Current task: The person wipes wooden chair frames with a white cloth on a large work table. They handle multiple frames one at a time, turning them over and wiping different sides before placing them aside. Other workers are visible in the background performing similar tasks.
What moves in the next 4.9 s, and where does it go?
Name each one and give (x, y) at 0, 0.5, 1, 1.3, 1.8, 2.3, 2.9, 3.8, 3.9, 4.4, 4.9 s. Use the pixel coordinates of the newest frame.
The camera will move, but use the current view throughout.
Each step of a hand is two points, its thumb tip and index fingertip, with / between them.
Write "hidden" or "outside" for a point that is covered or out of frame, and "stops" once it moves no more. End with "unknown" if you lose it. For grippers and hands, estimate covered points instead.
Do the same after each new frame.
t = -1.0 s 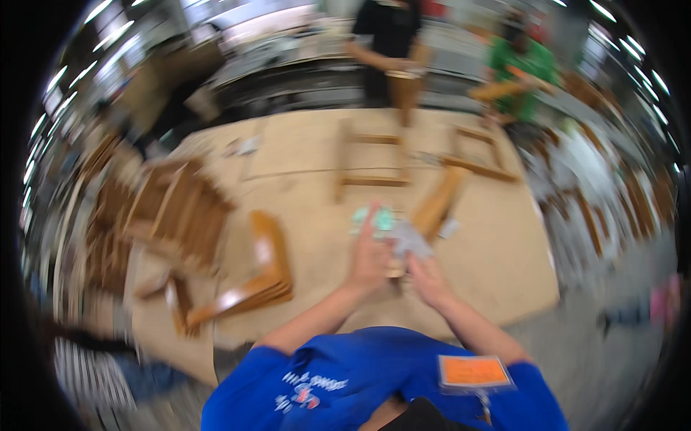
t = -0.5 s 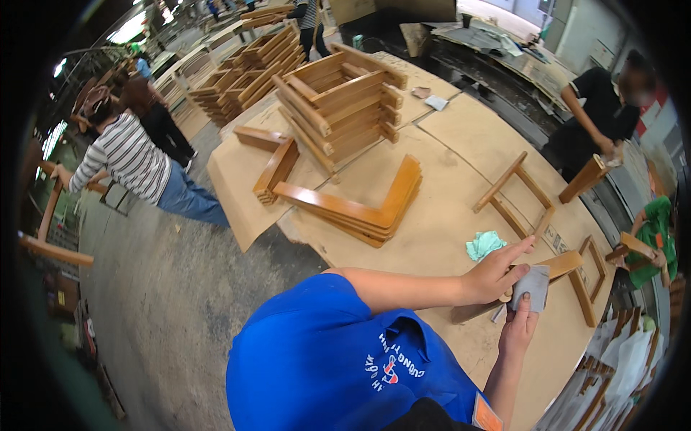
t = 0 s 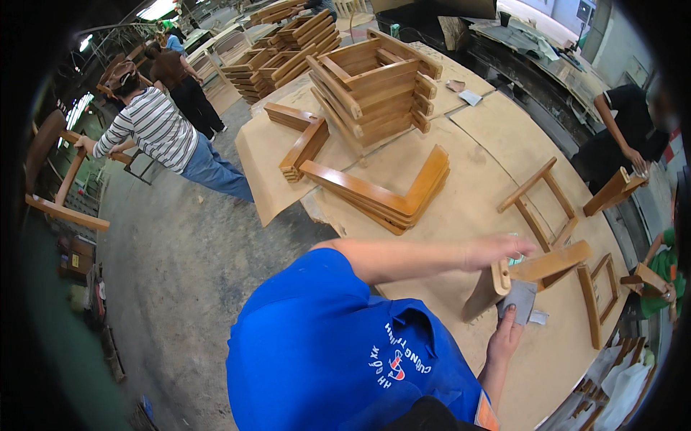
wooden chair frame: (518, 276) (478, 257) (458, 260) (455, 256) (451, 255) (454, 308) (448, 286) stops
grey-white sanding cloth: (517, 302) (500, 315) (456, 323) (457, 323) (464, 319) (479, 314) (495, 309) (514, 350) (508, 340) (501, 326) (505, 332)
left hand: (529, 251)/(532, 247) (459, 257)/(466, 238) (434, 237)/(432, 227) (427, 230)/(425, 227) (422, 235)/(421, 232) (447, 287)/(462, 274) (420, 248)/(431, 251) (408, 260)/(414, 263) (420, 267)/(427, 266) (492, 275)/(483, 268) (490, 272)/(482, 267)
right hand: (512, 306)/(513, 291) (506, 320)/(508, 310) (449, 322)/(453, 308) (448, 319)/(453, 307) (446, 310)/(448, 299) (499, 352)/(502, 345) (488, 307)/(495, 297) (518, 348)/(524, 342) (505, 344)/(515, 333) (487, 325)/(499, 313) (490, 327)/(500, 317)

